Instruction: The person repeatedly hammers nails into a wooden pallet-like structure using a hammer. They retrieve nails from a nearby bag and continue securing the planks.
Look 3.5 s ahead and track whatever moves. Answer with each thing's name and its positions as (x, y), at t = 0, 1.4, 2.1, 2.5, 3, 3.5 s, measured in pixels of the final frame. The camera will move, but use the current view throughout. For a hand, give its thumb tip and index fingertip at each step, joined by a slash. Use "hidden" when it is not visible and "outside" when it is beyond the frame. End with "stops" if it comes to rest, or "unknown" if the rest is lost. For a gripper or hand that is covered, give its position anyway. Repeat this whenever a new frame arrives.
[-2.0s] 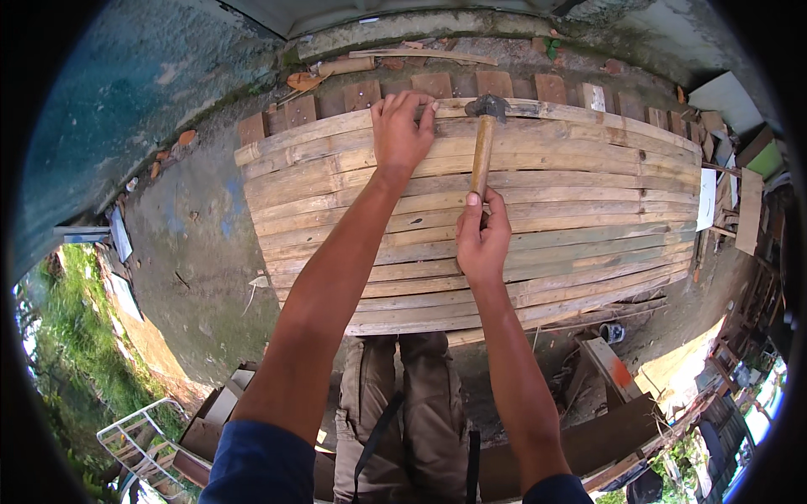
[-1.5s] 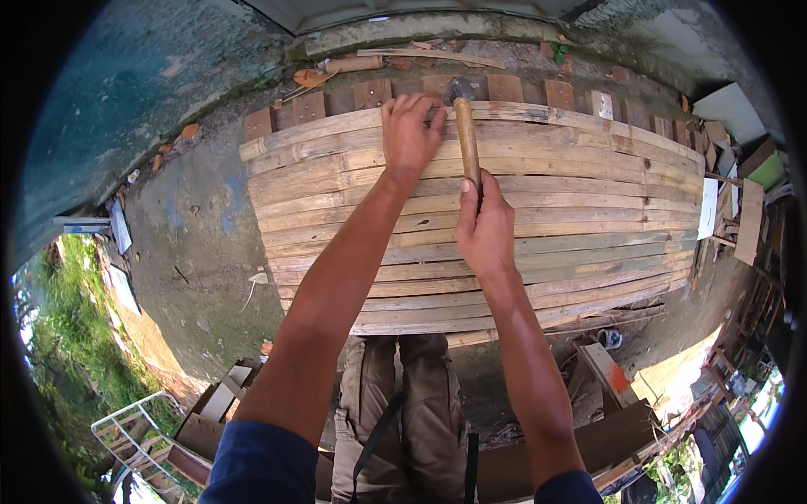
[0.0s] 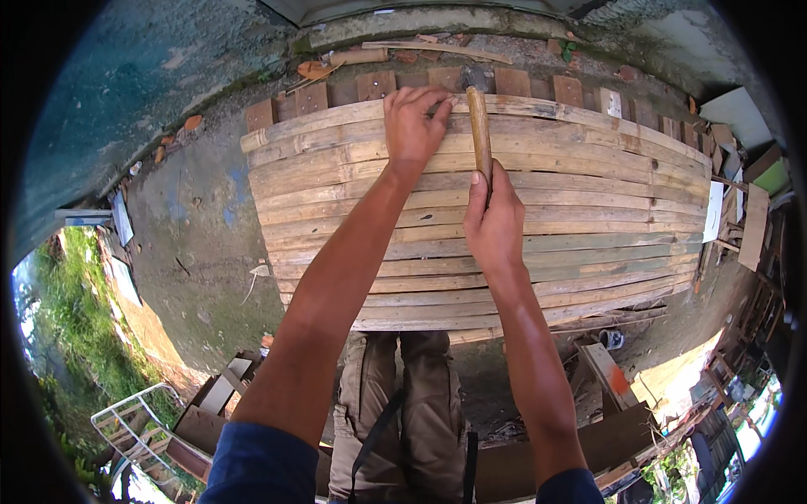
claw hammer with wooden handle: (480, 132) (485, 115) (496, 123) (484, 124) (502, 137) (517, 124)
left hand: (451, 103)/(447, 98) (445, 130)/(429, 90) (446, 129)/(430, 90) (447, 130)/(431, 91) (448, 129)/(430, 90) (449, 131)/(416, 88)
right hand: (475, 176)/(484, 164) (478, 170)/(488, 143) (485, 173)/(497, 142) (477, 165)/(485, 145) (478, 174)/(482, 160) (491, 164)/(486, 161)

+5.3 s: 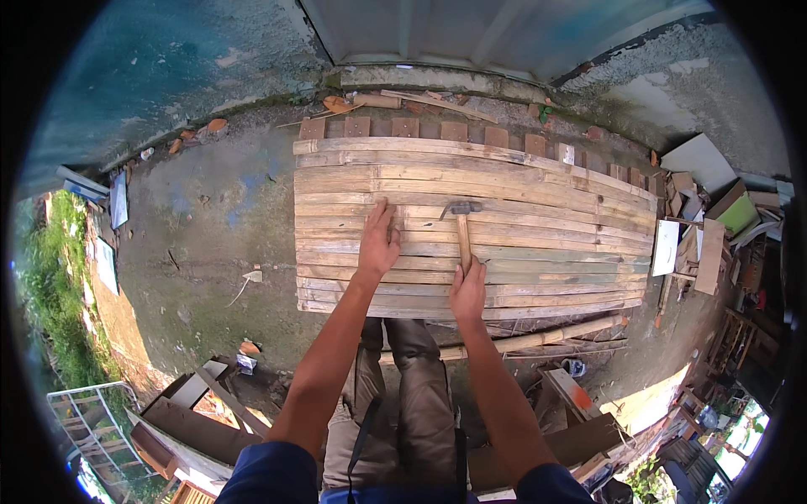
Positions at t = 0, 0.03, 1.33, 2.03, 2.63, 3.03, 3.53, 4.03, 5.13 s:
left hand: (398, 223)/(398, 202) (392, 234)/(391, 213) (539, 493)/(539, 485) (549, 490)/(545, 485) (543, 492)/(541, 485) (543, 492)/(542, 482) (537, 491)/(538, 484) (538, 494)/(540, 487) (524, 489)/(526, 479)
right hand: (456, 266)/(471, 254) (455, 268)/(471, 254) (558, 487)/(556, 483) (572, 467)/(578, 466) (575, 461)/(582, 463) (575, 460)/(576, 462) (572, 463)/(572, 463) (574, 464)/(574, 463) (589, 498)/(587, 489)

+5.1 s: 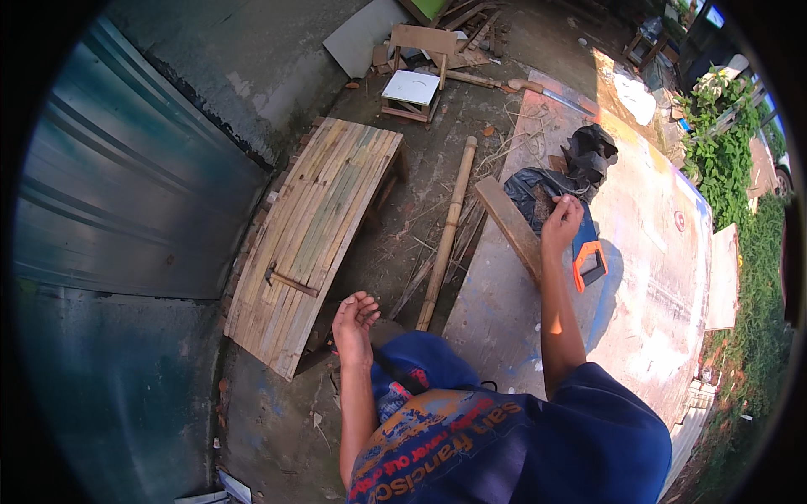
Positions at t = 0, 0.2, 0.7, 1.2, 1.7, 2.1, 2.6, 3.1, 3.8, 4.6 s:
claw hammer with wooden handle: (290, 282) (290, 282) (290, 282) (290, 282) (290, 282) (290, 282) (285, 274) (245, 281) (244, 283) (238, 278)
small metal nail: (555, 198) (500, 236) (333, 343) (297, 337) (244, 287) stops
left hand: (351, 297)/(362, 292) (351, 294)/(344, 281) (335, 348)/(328, 350) (296, 335)/(293, 332) (244, 288)/(243, 289) (246, 287)/(245, 289) stops
right hand: (560, 198)/(551, 200) (422, 235)/(427, 248) (323, 336)/(336, 333) (290, 303)/(288, 287) (298, 287)/(295, 270) (299, 287)/(295, 271) (288, 281)/(284, 270) (244, 284)/(249, 283) stops

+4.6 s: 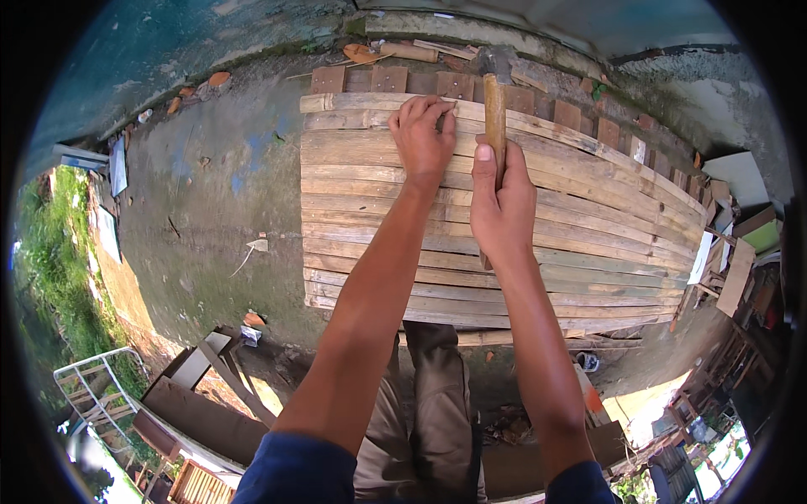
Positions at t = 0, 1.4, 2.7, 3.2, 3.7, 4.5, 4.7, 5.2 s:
claw hammer with wooden handle: (494, 129) (513, 121) (573, 122) (576, 123) (531, 159) (481, 144) (528, 168) (491, 183)
left hand: (453, 122)/(450, 108) (419, 196)/(399, 160) (417, 197)/(398, 161) (417, 197)/(398, 161) (419, 198)/(399, 161) (421, 197)/(401, 160) (422, 196)/(402, 159) (419, 202)/(406, 168)
right hand: (481, 154)/(479, 150) (497, 186)/(469, 201) (556, 187)/(505, 200) (574, 182)/(514, 195) (527, 188)/(492, 216) (479, 174)/(479, 201) (489, 189)/(473, 209) (482, 224)/(487, 233)

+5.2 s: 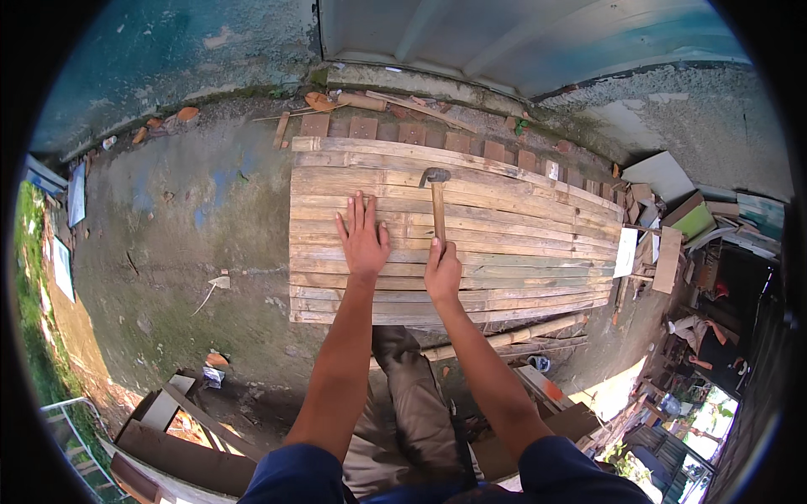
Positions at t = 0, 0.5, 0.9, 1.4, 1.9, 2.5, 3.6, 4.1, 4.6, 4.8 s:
claw hammer with wooden handle: (438, 208) (434, 260) (433, 266) (433, 266) (433, 266) (433, 266) (433, 266) (433, 266) (421, 253) (443, 256)
small metal nail: hidden hidden hidden hidden hidden hidden (495, 495) (412, 413) (395, 288) (426, 259)
left hand: (382, 227)/(372, 199) (386, 349)/(392, 334) (519, 449)/(534, 443) (553, 475)/(559, 473) (555, 473)/(560, 472) (548, 475)/(553, 474) (488, 495)/(501, 487) (409, 416)/(411, 410) (395, 293)/(394, 293) (427, 264)/(425, 260)
right hand: (434, 240)/(437, 249) (435, 312)/(440, 309) (539, 429)/(532, 425) (550, 484)/(550, 483) (547, 457)/(548, 457) (546, 451)/(544, 451) (500, 500)/(508, 492) (456, 383)/(460, 376) (410, 288)/(426, 279) (435, 287)/(444, 282)

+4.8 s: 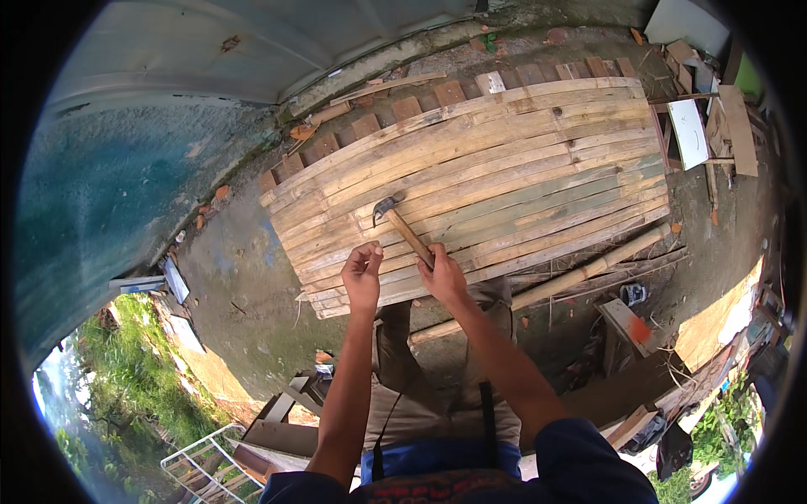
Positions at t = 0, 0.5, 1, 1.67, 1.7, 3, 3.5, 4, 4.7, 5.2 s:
claw hammer with wooden handle: (406, 232) (506, 156) (507, 155) (509, 160) (508, 159) (511, 157) (512, 158) (510, 155) (499, 170) (426, 128)
small metal nail: (377, 246) (436, 159) (453, 110) (452, 112) (451, 112) hidden hidden (410, 119) stops
left hand: (378, 249)/(378, 246) (437, 160)/(434, 157) (453, 112)/(452, 108) (453, 113)/(451, 110) (452, 112)/(451, 109) (429, 165)/(430, 162) (421, 141)/(421, 138) (411, 119)/(407, 118) stops
right hand: (419, 260)/(432, 250) (491, 186)/(494, 190) (493, 185)/(495, 191) (493, 190)/(495, 196) (493, 189)/(495, 196) (499, 184)/(502, 192) (500, 185)/(503, 193) (498, 183)/(501, 192) (490, 199)/(490, 208) (439, 157)/(452, 162)

